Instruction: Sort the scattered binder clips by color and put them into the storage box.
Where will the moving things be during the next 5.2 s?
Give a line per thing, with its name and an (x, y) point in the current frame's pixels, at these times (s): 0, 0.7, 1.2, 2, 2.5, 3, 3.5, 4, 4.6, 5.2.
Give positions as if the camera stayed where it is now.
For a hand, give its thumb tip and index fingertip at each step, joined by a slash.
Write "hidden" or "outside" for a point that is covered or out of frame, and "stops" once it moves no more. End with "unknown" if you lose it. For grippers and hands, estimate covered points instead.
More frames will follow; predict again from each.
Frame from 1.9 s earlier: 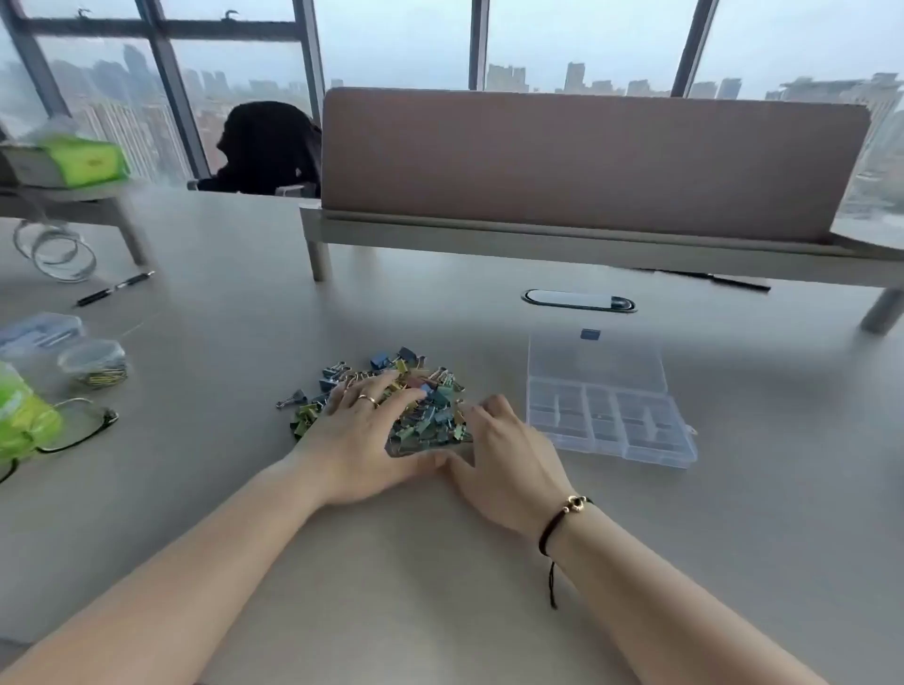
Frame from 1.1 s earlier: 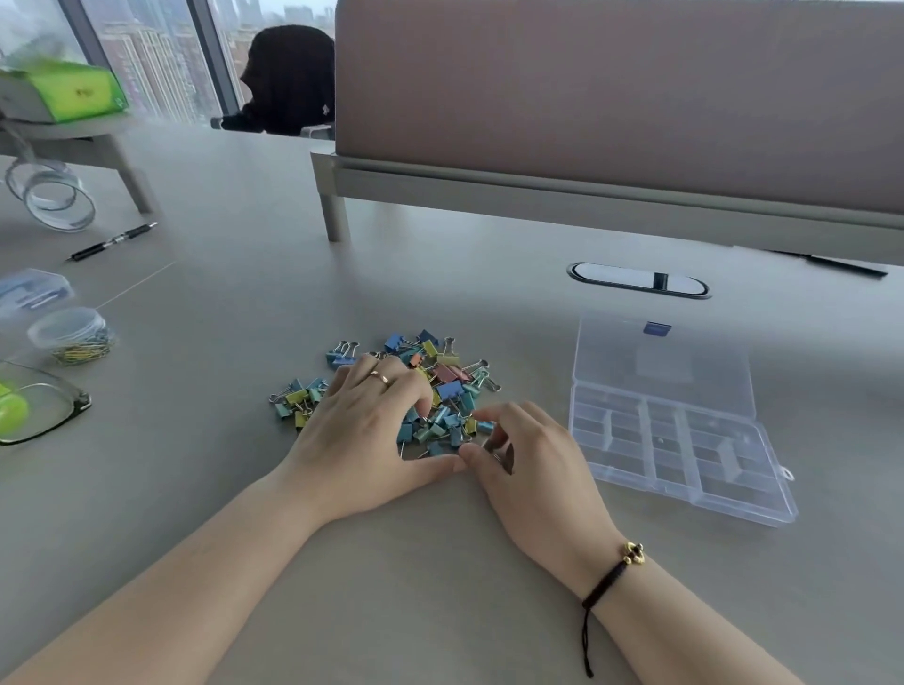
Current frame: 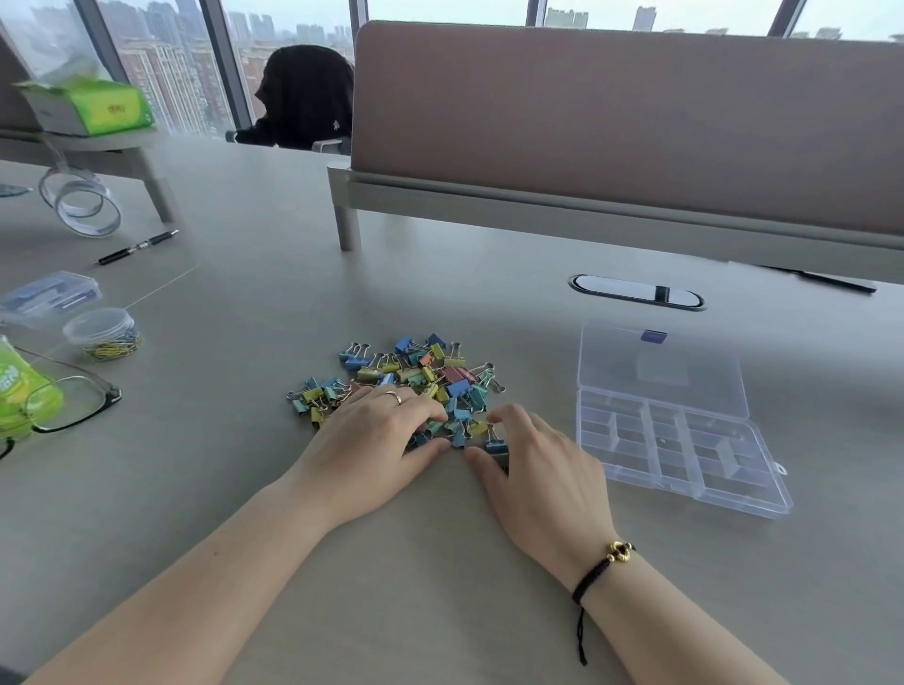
left hand: (449, 442)/(445, 411) (445, 348)/(481, 376) (436, 367)/(398, 411) (420, 360)/(405, 399) (401, 347)/(413, 388) (411, 347)/(416, 392) (423, 356)/(423, 386) (427, 404)/(447, 384) (413, 381)/(407, 370) (379, 334)/(402, 357)
right hand: (470, 437)/(487, 412) (441, 386)/(451, 373) (419, 438)/(452, 407) (436, 442)/(459, 425) (427, 432)/(463, 435) (432, 436)/(456, 437) (451, 432)/(446, 416) (435, 436)/(452, 413) (433, 428)/(448, 413) (428, 429)/(454, 432)

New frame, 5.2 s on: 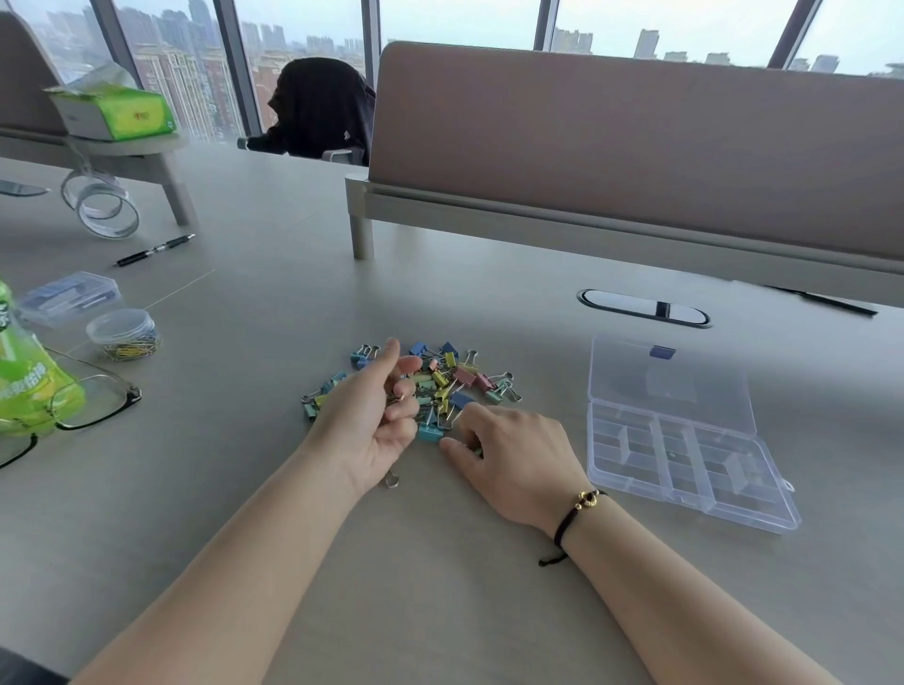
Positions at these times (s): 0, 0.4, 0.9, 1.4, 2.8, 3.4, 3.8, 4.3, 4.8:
clear plastic compartment box: (681, 432) (681, 432) (681, 432) (681, 432) (681, 432) (675, 442) (667, 560) (674, 587) (674, 587)
handful of colored binder clips: (394, 404) (402, 404) (437, 419) (416, 415) hidden hidden hidden (632, 509) (633, 511)
small blue binder clip: hidden hidden hidden (527, 469) (568, 525) (726, 440) (723, 557) (704, 569) (691, 576)
small mint green binder clip: hidden hidden (479, 450) (479, 450) hidden (663, 400) (670, 480) (672, 507) (671, 509)
left hand: (400, 343)/(420, 366) (402, 355)/(431, 373) (422, 350)/(470, 379) (433, 380)/(448, 385) (507, 430)/(480, 424) (674, 397)/(651, 387) (682, 484)/(665, 461) (682, 516)/(673, 489) (687, 517)/(676, 491)
right hand: (445, 437)/(469, 441) (464, 429)/(493, 442) (465, 342)/(493, 382) (486, 367)/(487, 379) (560, 519)/(549, 513) (719, 441)/(708, 432) (688, 545)/(690, 536) (677, 558)/(673, 560) (664, 567)/(679, 562)

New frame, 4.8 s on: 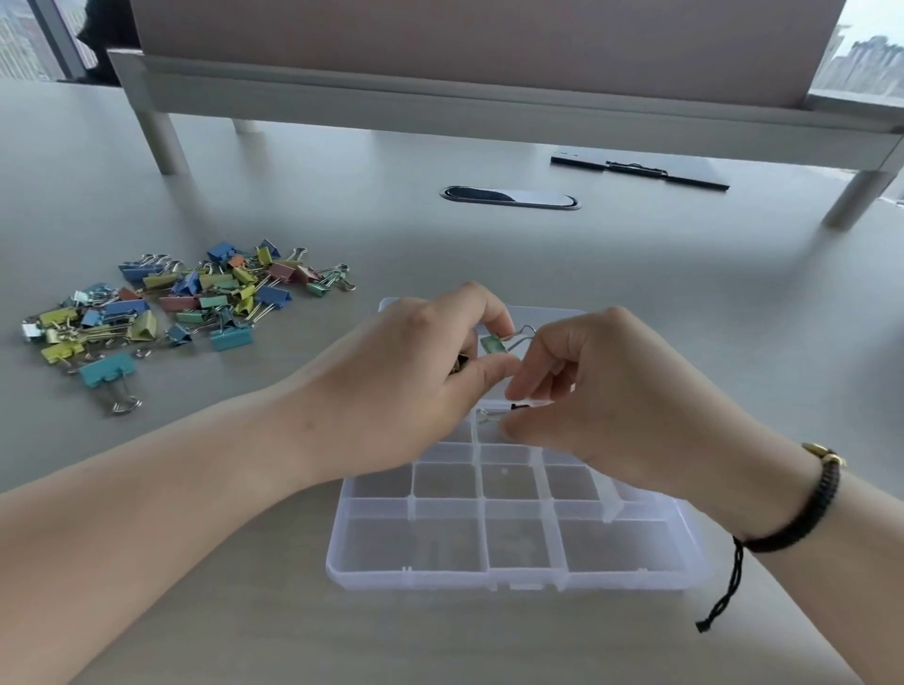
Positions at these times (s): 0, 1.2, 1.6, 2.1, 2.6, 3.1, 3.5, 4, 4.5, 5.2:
handful of colored binder clips: (459, 364) (447, 360) (437, 369) (444, 355) (456, 359) (444, 355) (441, 354) (445, 361) (464, 343) (441, 346)
small mint green binder clip: (494, 343) (495, 357) (501, 402) (494, 409) (485, 413) (477, 417) (478, 418) (475, 408) stops
left hand: (517, 353)/(509, 331) (523, 383)/(510, 345) (517, 400)/(512, 403) (526, 409)/(489, 385) (514, 411)/(495, 402) (516, 392)/(509, 383) (515, 398)/(506, 388) (506, 289)/(496, 350) (498, 264)/(500, 300) (485, 298)/(516, 306)
right hand: (503, 424)/(514, 410) (514, 351)/(516, 375) (517, 415)/(526, 422) (492, 413)/(508, 415) (478, 422)/(482, 395) (469, 416)/(480, 378) (475, 418)/(478, 377) (478, 414)/(484, 375) (450, 368)/(469, 351) (497, 332)/(486, 328)

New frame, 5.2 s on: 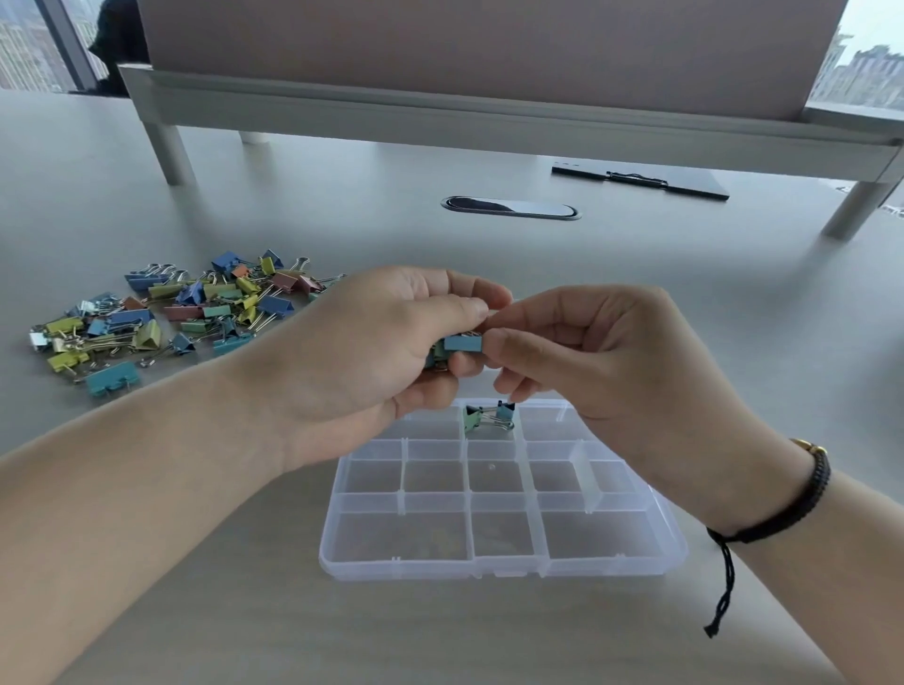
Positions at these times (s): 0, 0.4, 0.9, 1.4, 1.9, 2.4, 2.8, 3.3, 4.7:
handful of colored binder clips: (439, 357) (443, 365) (441, 357) (437, 357) (426, 352) (427, 362) (422, 356) (415, 339) hidden
small blue binder clip: (463, 343) (471, 355) (482, 337) (496, 334) (499, 411) (499, 411) (499, 411) (499, 411) (478, 420)
small mint green binder clip: hidden hidden hidden hidden (498, 315) (508, 338) (496, 329) (458, 320) (441, 354)
left hand: (482, 311)/(513, 318) (505, 329)/(524, 334) (487, 307)/(509, 328) (489, 319)/(511, 326) (474, 349)/(486, 319) (507, 336)/(510, 335) (496, 349)/(496, 328) (480, 303)/(494, 311) (476, 332)/(468, 356)
right hand: (493, 344)/(483, 340) (494, 368)/(481, 363) (509, 341)/(513, 336) (527, 318)/(510, 308) (536, 302)/(537, 289) (515, 312)/(525, 284) (506, 349)/(500, 303) (504, 343)/(497, 341) (482, 419)/(475, 419)

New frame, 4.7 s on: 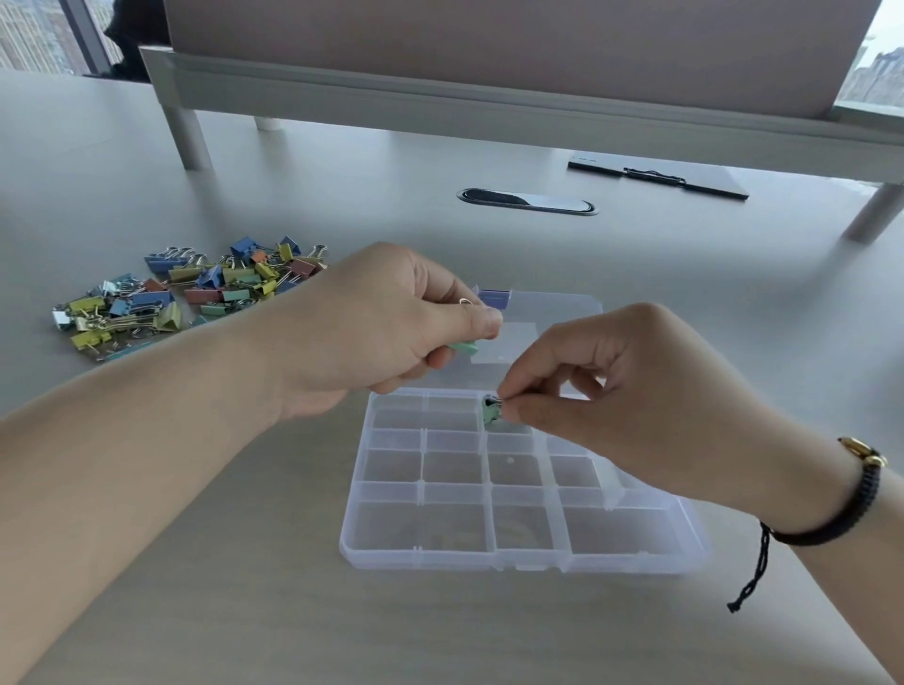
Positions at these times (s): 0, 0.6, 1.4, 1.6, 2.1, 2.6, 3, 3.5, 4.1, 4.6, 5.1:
handful of colored binder clips: hidden hidden (433, 322) (438, 311) (452, 351) (460, 363) (452, 341) (457, 349) (464, 358) (463, 363) hidden
small blue binder clip: (506, 408) (516, 416) (526, 420) stops
small mint green binder clip: (465, 343) (480, 347) (490, 345) (502, 339) (508, 410) (502, 417) stops
left hand: (500, 321)/(491, 346) (505, 338)/(499, 364) (517, 341)/(485, 347) (532, 330)/(495, 339) (533, 399)/(517, 391) (539, 415)/(507, 404) (532, 373)/(513, 377) (501, 351)/(512, 329) (522, 317)/(522, 319) (531, 322)/(546, 347) (540, 309)/(521, 316)
right hand: (504, 409)/(499, 409) (501, 419)/(498, 393) (479, 422)/(490, 388) (512, 370)/(504, 346) (529, 413)/(529, 391) (527, 425)/(506, 438) (544, 423)/(503, 447) (506, 358)/(495, 342) (516, 347)/(510, 316) (533, 319)/(531, 278) (536, 295)/(537, 280)

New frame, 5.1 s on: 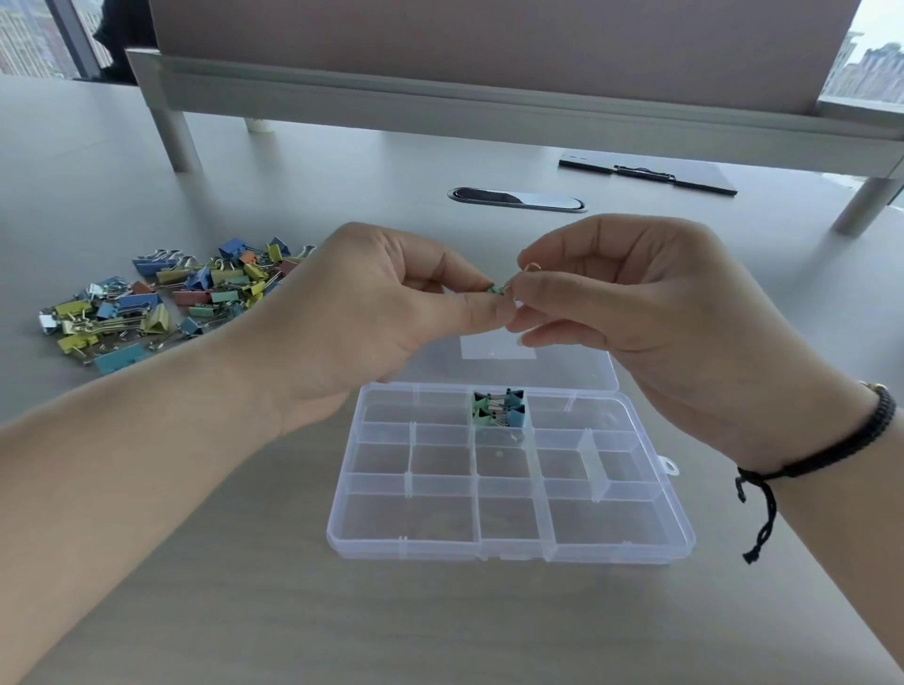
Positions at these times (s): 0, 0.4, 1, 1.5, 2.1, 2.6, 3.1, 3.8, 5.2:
small mint green binder clip: (501, 292) (505, 303) (526, 367) (507, 412) (499, 414) (491, 420) (517, 430) (517, 430) hidden
left hand: (523, 304)/(506, 312) (534, 327)/(517, 316) (518, 407)/(498, 408) (513, 396)/(492, 395) (507, 392)/(491, 394) (516, 396)/(494, 395) (495, 268)/(513, 315) (450, 375)/(508, 319) (208, 322)/(183, 309)
right hand: (520, 291)/(520, 276) (518, 300)/(514, 293) (540, 363)/(525, 336) (512, 410)/(503, 404) (505, 408)/(480, 408) (501, 419)/(473, 434) (509, 376)/(488, 368) (471, 360)/(464, 316) (226, 288)/(205, 277)

